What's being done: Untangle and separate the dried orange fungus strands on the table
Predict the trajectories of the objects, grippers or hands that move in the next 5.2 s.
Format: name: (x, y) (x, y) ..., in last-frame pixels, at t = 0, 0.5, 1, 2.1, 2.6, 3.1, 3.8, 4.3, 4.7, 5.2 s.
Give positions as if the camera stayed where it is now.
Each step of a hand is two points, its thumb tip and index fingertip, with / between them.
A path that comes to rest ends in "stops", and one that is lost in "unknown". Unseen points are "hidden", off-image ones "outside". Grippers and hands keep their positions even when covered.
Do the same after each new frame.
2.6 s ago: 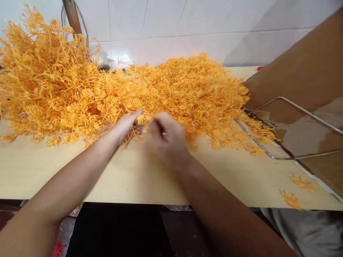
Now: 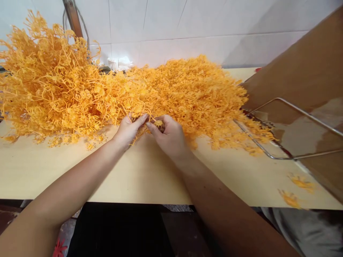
left hand: (149, 115)/(150, 116) (148, 117)/(139, 123) (152, 128)/(144, 132) (147, 114)/(147, 121) (143, 120)/(140, 123) unknown
right hand: (147, 124)/(151, 124) (141, 134)/(145, 143) (184, 112)/(181, 102) (147, 126)/(157, 134) (139, 141)/(151, 148) (127, 169)/(139, 177) (187, 101)/(185, 89) (133, 109)/(141, 111) (147, 113)/(152, 120) (129, 145)/(138, 153)

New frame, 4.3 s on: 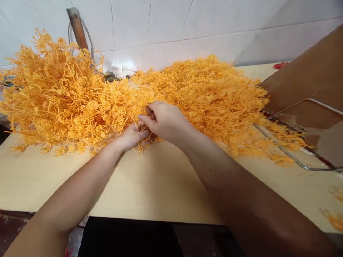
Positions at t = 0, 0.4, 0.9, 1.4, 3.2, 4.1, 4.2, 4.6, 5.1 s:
tangled bunch of orange strands: (67, 101) (68, 101) (68, 101) (67, 101) (56, 96) (53, 99) (57, 100) (57, 104) (56, 105)
pile of loose orange pieces: (209, 100) (209, 100) (209, 100) (209, 100) (209, 100) (209, 100) (209, 100) (209, 100) (199, 93)
left hand: (156, 131)/(154, 131) (151, 126)/(154, 125) (144, 118)/(141, 119) (138, 129)/(133, 132) (92, 90)/(98, 112) (114, 109)/(110, 123) (128, 127)/(126, 134) (129, 140)/(131, 148) (128, 138)/(130, 143)
right hand: (140, 117)/(149, 119) (156, 121)/(162, 129) (138, 161)/(148, 168) (179, 114)/(174, 105) (105, 176)/(101, 155) unknown

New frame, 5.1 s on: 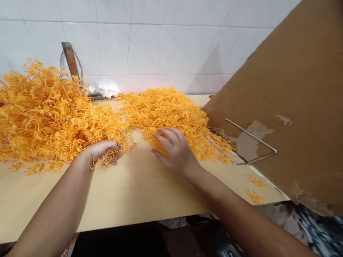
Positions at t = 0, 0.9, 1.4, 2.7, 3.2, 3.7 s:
pile of loose orange pieces: (167, 116) (157, 106) (165, 112) stops
left hand: (119, 150)/(121, 154) (119, 150)/(120, 152) (129, 152)/(127, 153) (125, 130)/(126, 131) (121, 126)/(124, 129) (128, 138)/(126, 139)
right hand: (153, 150)/(152, 136) (142, 122)/(154, 110) (125, 124)/(125, 117) (122, 143)/(131, 147) (124, 139)/(133, 145) (128, 161)/(133, 165)

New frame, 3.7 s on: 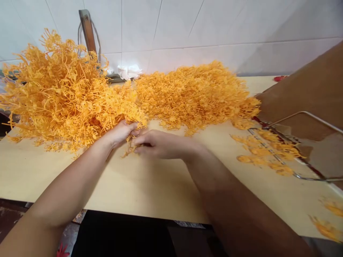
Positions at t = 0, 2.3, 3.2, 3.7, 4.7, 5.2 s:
right hand: (139, 150)/(145, 155) (152, 103)/(163, 117) (152, 112)/(154, 122) (132, 141)/(136, 149) (151, 122)/(155, 124) (145, 126)/(145, 131)

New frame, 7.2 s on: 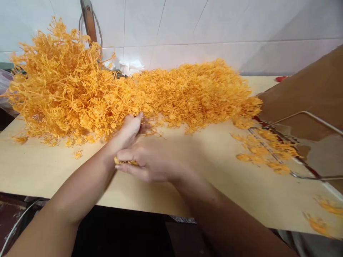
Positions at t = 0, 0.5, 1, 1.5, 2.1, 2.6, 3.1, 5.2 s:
left hand: (143, 112)/(144, 115) (147, 112)/(157, 117) (144, 111)/(151, 118) (141, 114)/(148, 119) (145, 112)/(157, 115) (145, 113)/(151, 120) (151, 119)/(152, 125) (155, 132)/(154, 133)
right hand: (123, 160)/(136, 167) (192, 101)/(199, 97) (144, 125)/(150, 131) (134, 147)/(140, 156) (144, 130)/(146, 128) (135, 139)/(144, 144) (184, 109)/(192, 102) (144, 117)/(144, 117)

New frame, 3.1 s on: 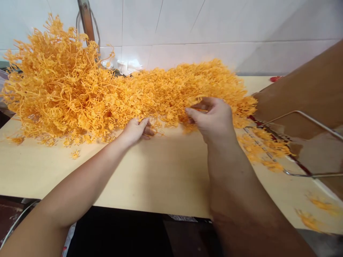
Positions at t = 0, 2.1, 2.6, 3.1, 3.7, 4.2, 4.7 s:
tangled bunch of orange strands: (70, 87) (72, 92) stops
left hand: (149, 119)/(150, 125) (153, 132)/(151, 133) (157, 120)/(159, 125) (144, 115)/(147, 121) (153, 121)/(153, 132) (146, 117)/(148, 118) (145, 130)/(148, 130)
right hand: (181, 109)/(189, 103) (142, 117)/(142, 117) (154, 116)/(158, 116) (144, 142)/(141, 144) (152, 117)/(161, 126) (146, 140)/(157, 146) (191, 109)/(195, 102)

